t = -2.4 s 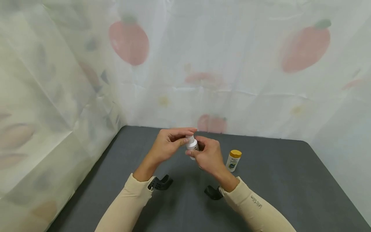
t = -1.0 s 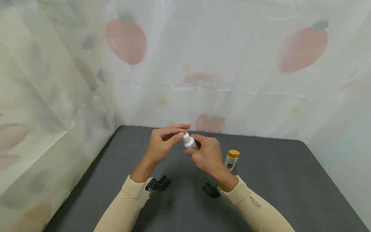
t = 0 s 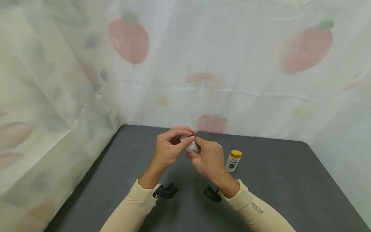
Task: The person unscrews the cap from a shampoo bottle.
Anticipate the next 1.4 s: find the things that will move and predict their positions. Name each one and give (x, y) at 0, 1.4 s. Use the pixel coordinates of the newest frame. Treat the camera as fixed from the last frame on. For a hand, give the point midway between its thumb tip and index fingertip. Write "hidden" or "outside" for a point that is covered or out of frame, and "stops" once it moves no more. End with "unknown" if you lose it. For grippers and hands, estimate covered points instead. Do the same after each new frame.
left hand: (188, 139) (191, 148)

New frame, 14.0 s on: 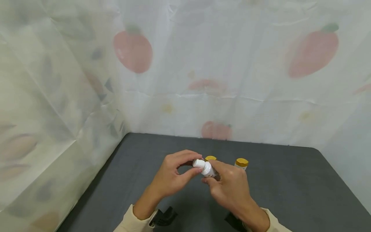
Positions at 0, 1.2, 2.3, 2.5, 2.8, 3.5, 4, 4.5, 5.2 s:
small white shampoo bottle: (209, 171) (206, 170) (192, 170) (190, 169) (187, 167) (183, 163) (182, 162) (183, 163) (184, 165)
small white bottle cap: (199, 164) (198, 163) (173, 158) (171, 158) (170, 157) (168, 157) (168, 157) (170, 158) (171, 161)
left hand: (199, 167) (200, 163) (173, 160) (171, 159) (168, 158) (165, 158) (165, 158) (168, 158) (169, 162)
right hand: (199, 174) (197, 171) (182, 173) (179, 172) (178, 170) (173, 163) (173, 161) (174, 161) (176, 164)

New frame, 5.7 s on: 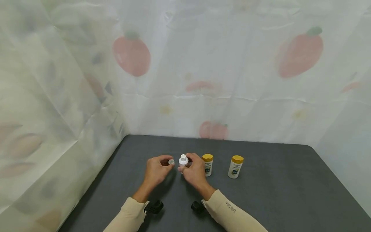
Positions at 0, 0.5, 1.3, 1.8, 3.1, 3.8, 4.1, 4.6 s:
small white shampoo bottle: (184, 164) (183, 166) (184, 167) (184, 167) (185, 168) (186, 172) stops
small white bottle cap: (172, 162) (171, 164) (170, 166) (171, 167) (173, 169) (174, 172) (174, 172) hidden
left hand: (169, 162) (169, 164) (169, 166) (169, 167) (171, 170) (172, 164) (179, 158) (195, 156)
right hand: (176, 163) (177, 167) (176, 169) (178, 169) (179, 167) (183, 160) (195, 157) (205, 159)

